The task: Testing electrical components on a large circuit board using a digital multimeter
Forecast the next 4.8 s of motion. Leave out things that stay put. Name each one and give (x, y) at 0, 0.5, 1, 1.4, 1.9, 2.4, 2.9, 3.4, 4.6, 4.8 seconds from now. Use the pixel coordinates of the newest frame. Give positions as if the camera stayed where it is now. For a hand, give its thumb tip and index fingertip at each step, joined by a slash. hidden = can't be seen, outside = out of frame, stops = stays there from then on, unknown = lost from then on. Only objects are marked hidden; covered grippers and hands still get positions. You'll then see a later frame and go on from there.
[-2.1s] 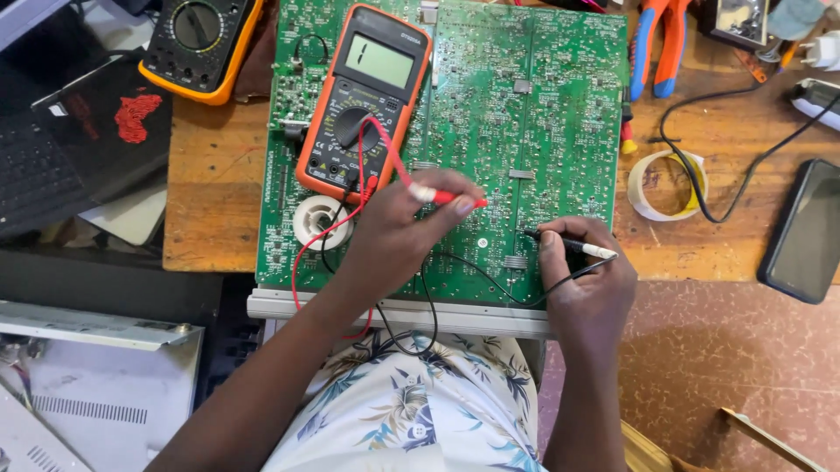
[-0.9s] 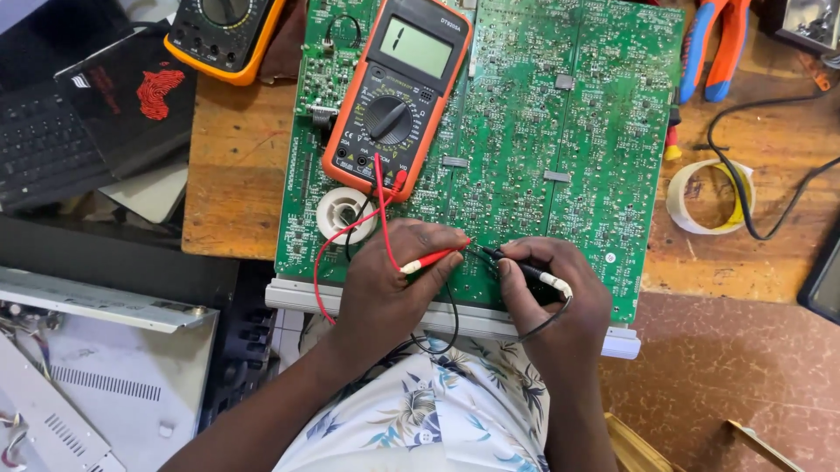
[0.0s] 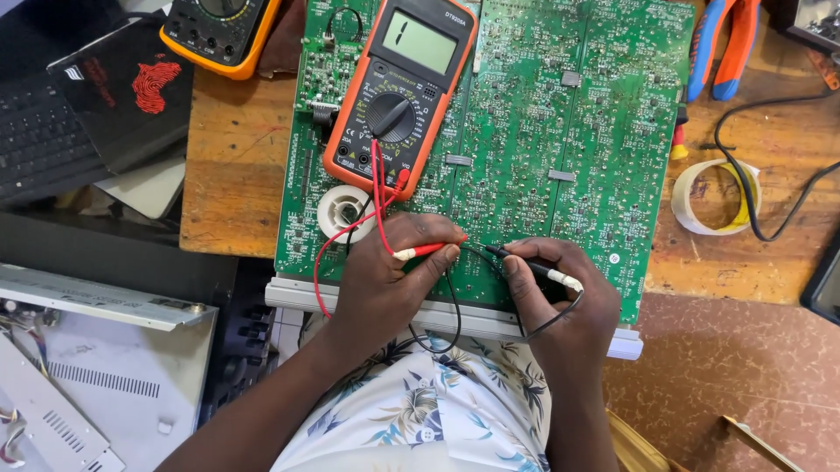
red multimeter test probe: (429, 248) (430, 248) (430, 246) (429, 247) (429, 246) (407, 283) (423, 310) (419, 315) (406, 310) (396, 298)
black multimeter test probe: (535, 266) (533, 266) (532, 263) (531, 265) (529, 264) (528, 282) (517, 283) (516, 270) (510, 262) (510, 262)
left hand: (454, 243)/(462, 240) (456, 242)/(464, 240) (453, 243)/(464, 241) (453, 243)/(464, 241) (452, 243)/(463, 240) (431, 279)/(434, 275) (442, 295)/(450, 281) (439, 293)/(447, 289) (430, 283)/(438, 281) (412, 270)/(422, 271)
right hand: (510, 254)/(517, 254) (507, 255)/(515, 254) (507, 252)/(517, 253) (505, 253)/(512, 253) (504, 257)/(515, 253) (502, 269)/(505, 263) (496, 273)/(493, 270) (495, 264)/(493, 255) (496, 243)/(490, 255) (496, 242)/(490, 254)

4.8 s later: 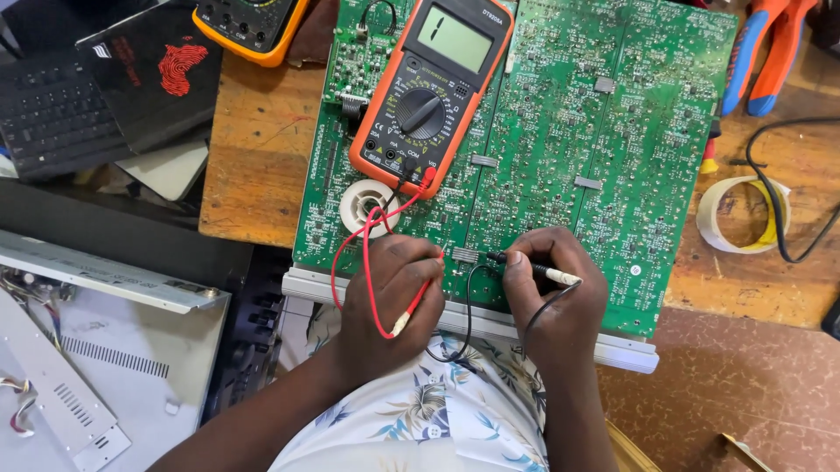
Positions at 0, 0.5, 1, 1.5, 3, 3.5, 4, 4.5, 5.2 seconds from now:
red multimeter test probe: (417, 298) (416, 289) (415, 288) (416, 287) (430, 271) (483, 226) (509, 192) (517, 201) (525, 208)
black multimeter test probe: (534, 267) (526, 264) (502, 247) (501, 247) (522, 252) (618, 201) (605, 219) (604, 213) (620, 225)
left hand: (435, 270)/(445, 272) (434, 267)/(443, 264) (435, 267)/(442, 264) (436, 266)/(444, 263) (452, 253)/(461, 246) (505, 214)/(518, 190) (523, 185)/(542, 168) (539, 196)/(556, 176) (543, 206)/(565, 187)
right hand: (521, 246)/(514, 258) (502, 246)/(499, 246) (482, 234)/(478, 234) (483, 236)/(477, 237) (498, 235)/(492, 234) (610, 193)/(606, 175) (581, 207)/(588, 197) (579, 201)/(586, 189) (598, 200)/(615, 207)

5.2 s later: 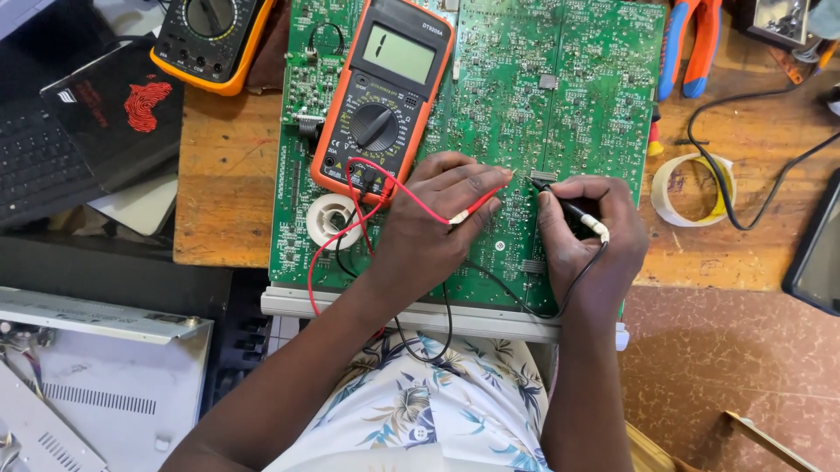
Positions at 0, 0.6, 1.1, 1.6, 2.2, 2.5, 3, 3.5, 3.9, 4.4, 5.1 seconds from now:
red multimeter test probe: (479, 202) (484, 202) (483, 203) (483, 204) (487, 195) (500, 143) (494, 151) (494, 150) (493, 149) (493, 149) (492, 141)
black multimeter test probe: (571, 208) (569, 209) (569, 206) (568, 205) (582, 198) (582, 189) (570, 187) (570, 187) (565, 189) stops
left hand: (496, 198)/(513, 178) (502, 199)/(517, 178) (500, 199)/(517, 179) (501, 198)/(517, 178) (505, 194)/(520, 174) (515, 149)/(527, 134) (508, 151)/(519, 142) (508, 151)/(520, 144) (507, 151)/(518, 146) (508, 149)/(520, 143) (505, 141)/(517, 133)
right hand: (548, 188)/(564, 192) (545, 188)/(562, 193) (546, 186)/(566, 193) (543, 188)/(561, 192) (557, 177)/(568, 176) (574, 175)/(570, 160) (559, 175)/(554, 157) (556, 177)/(551, 159) (551, 186)/(546, 165) (551, 186)/(544, 166) (555, 179)/(552, 153)

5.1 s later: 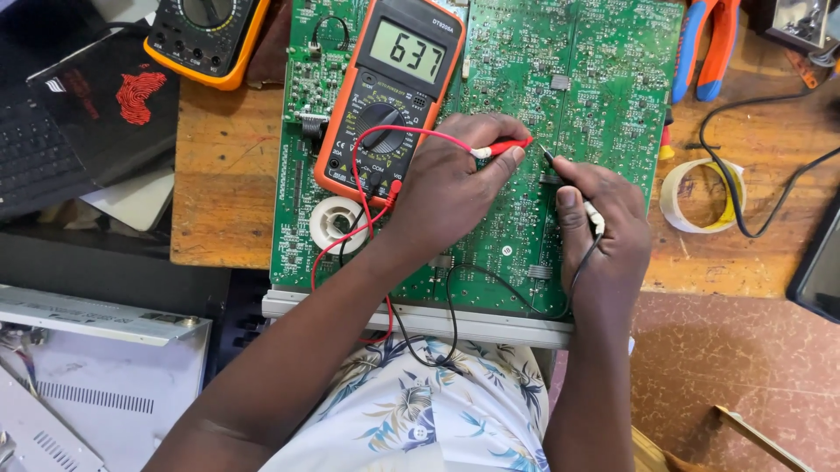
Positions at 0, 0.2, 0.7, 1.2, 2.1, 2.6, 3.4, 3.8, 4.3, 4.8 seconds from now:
red multimeter test probe: (503, 147) (501, 149) (502, 150) (502, 151) (504, 156) (531, 183) stops
black multimeter test probe: (576, 191) (576, 192) (577, 193) (580, 192) (620, 195) (636, 211) (623, 202) (624, 202) (625, 202) (641, 198)
left hand: (517, 148)/(529, 138) (516, 151)/(527, 143) (516, 150)/(527, 144) (515, 152)/(527, 143) (522, 159)/(534, 149) (556, 187)/(562, 167) (552, 183)/(560, 168) (552, 183)/(560, 169) (552, 183)/(558, 174) (550, 190)/(552, 183)
right hand: (567, 188)/(564, 160) (566, 188)/(564, 159) (563, 190)/(560, 163) (570, 189)/(566, 162) (618, 180)/(609, 171) (645, 197)/(626, 189) (634, 185)/(619, 179) (634, 184)/(625, 178) (640, 183)/(631, 180) (643, 188)/(625, 178)

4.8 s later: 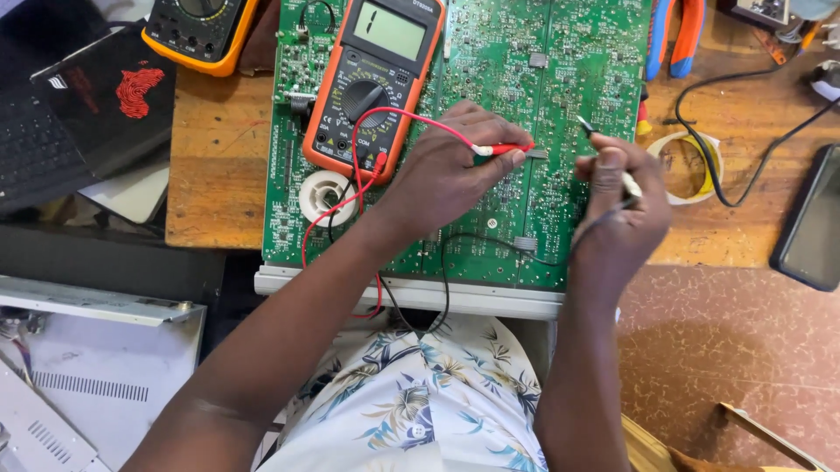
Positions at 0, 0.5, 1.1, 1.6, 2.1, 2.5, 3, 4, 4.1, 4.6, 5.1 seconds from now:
red multimeter test probe: (504, 148) (398, 256) (399, 261) (399, 259) (401, 257) (402, 259) (403, 261) (490, 250) (500, 241) (504, 244) (557, 210)
black multimeter test probe: (612, 159) (595, 176) (574, 295) (585, 283) (620, 291) (623, 284) (610, 281) (671, 249) (654, 249) (692, 243) (693, 166)
left hand: (526, 156)/(529, 151) (420, 247)/(427, 222) (417, 252)/(423, 232) (420, 250)/(423, 226) (418, 247)/(427, 225) (419, 247)/(427, 227) (418, 245)/(429, 224) (506, 248)/(528, 220) (519, 244)/(537, 215) (521, 241)/(537, 217) (578, 208)/(589, 188)
right hand: (612, 148)/(597, 141) (588, 162)/(578, 151) (551, 273)/(552, 267) (559, 263)/(563, 258) (601, 267)/(605, 256) (612, 261)/(612, 251) (595, 258)/(596, 251) (654, 236)/(658, 215) (637, 237)/(641, 217) (689, 223)/(667, 221) (658, 164)/(655, 164)

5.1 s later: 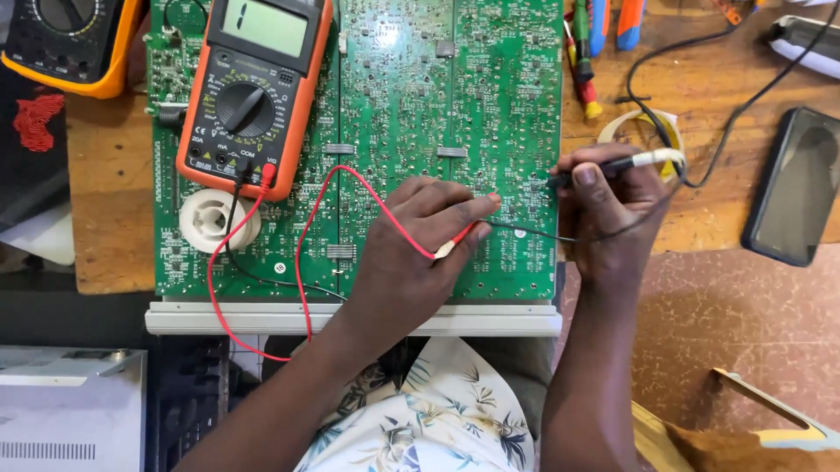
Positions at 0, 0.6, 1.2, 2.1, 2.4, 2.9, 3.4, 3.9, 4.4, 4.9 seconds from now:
red multimeter test probe: (466, 229) (475, 219) (474, 214) (463, 214) (463, 215) (456, 216) (458, 215) (460, 214) (468, 218) (467, 218)
black multimeter test probe: (619, 165) (596, 173) (595, 170) (589, 170) (588, 170) (596, 170) (589, 171) (595, 172) (589, 179) (586, 176)
left hand: (489, 226)/(499, 202) (492, 221)/(509, 188) (494, 217)/(508, 189) (480, 212)/(495, 193) (481, 213)/(498, 196) (476, 213)/(494, 206) (478, 213)/(495, 200) (478, 216)/(496, 199) (487, 221)/(502, 203) (485, 220)/(502, 207)
right hand: (582, 166)/(582, 164) (554, 171)/(577, 167) (556, 169)/(577, 164) (552, 166)/(574, 164) (551, 165)/(575, 164) (559, 168)/(578, 165) (549, 169)/(572, 164) (560, 168)/(576, 166) (551, 175)/(568, 174) (551, 172)/(567, 171)

